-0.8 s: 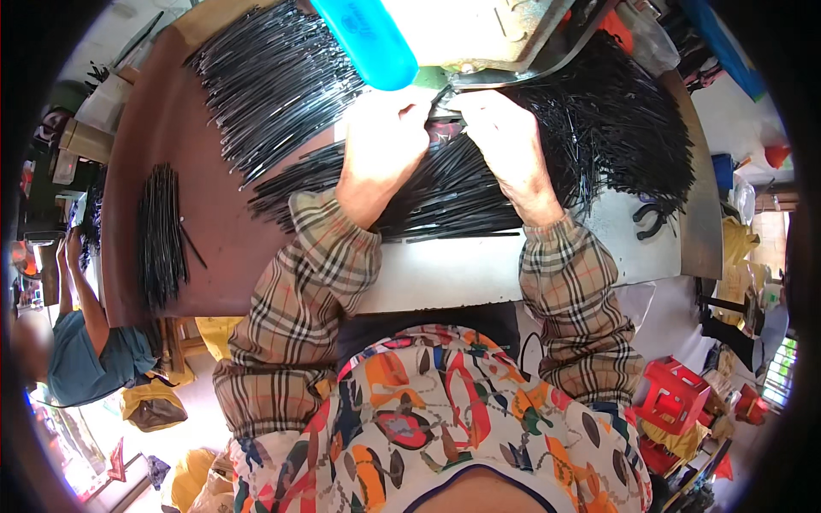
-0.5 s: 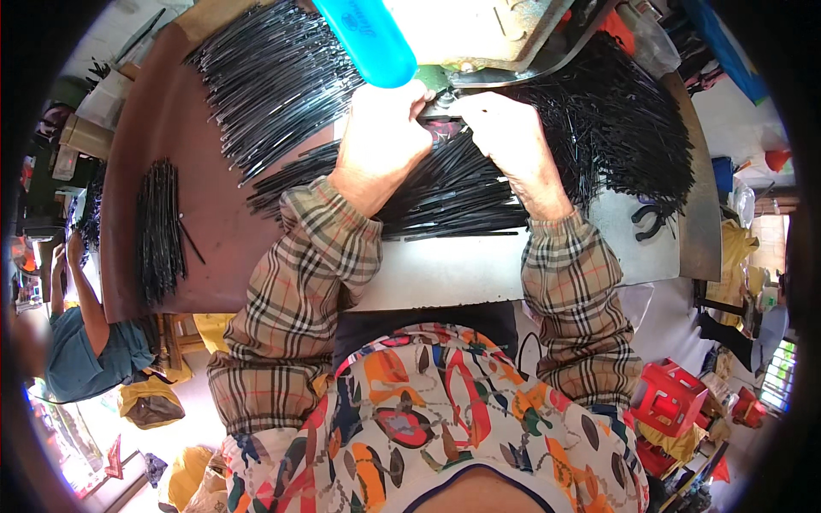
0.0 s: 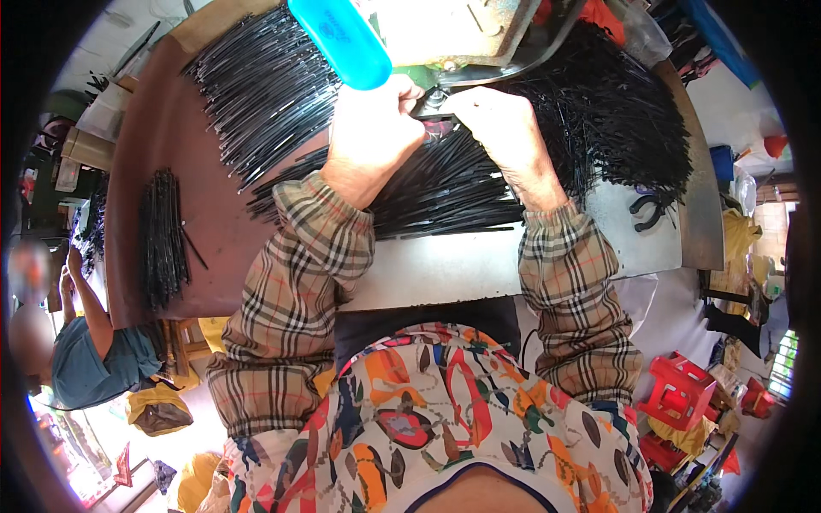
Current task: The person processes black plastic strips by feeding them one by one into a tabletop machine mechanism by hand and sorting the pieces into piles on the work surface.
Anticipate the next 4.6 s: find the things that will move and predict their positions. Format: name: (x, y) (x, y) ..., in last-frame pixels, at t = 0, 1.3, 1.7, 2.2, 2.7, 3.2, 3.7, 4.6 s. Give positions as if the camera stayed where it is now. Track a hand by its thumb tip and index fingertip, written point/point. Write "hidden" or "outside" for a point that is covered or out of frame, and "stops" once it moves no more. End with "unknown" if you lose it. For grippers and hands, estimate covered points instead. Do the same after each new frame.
black plastic strip with metal tip: hidden (336, 131) (380, 105) (416, 128) (422, 133) (425, 113) (425, 113) (429, 118)
short thin black strip: hidden (487, 179) (463, 142) (464, 143) (464, 144) (462, 127) (464, 132) (478, 113)
left hand: (401, 108)/(409, 95) (326, 136)/(328, 127) (392, 118)/(386, 101) (416, 136)/(422, 130) (425, 135)/(432, 126) (430, 120)/(437, 112) (423, 115)/(417, 113) (394, 140)/(397, 151)
right hand: (460, 107)/(449, 107) (465, 175)/(458, 172) (439, 125)/(432, 124) unknown

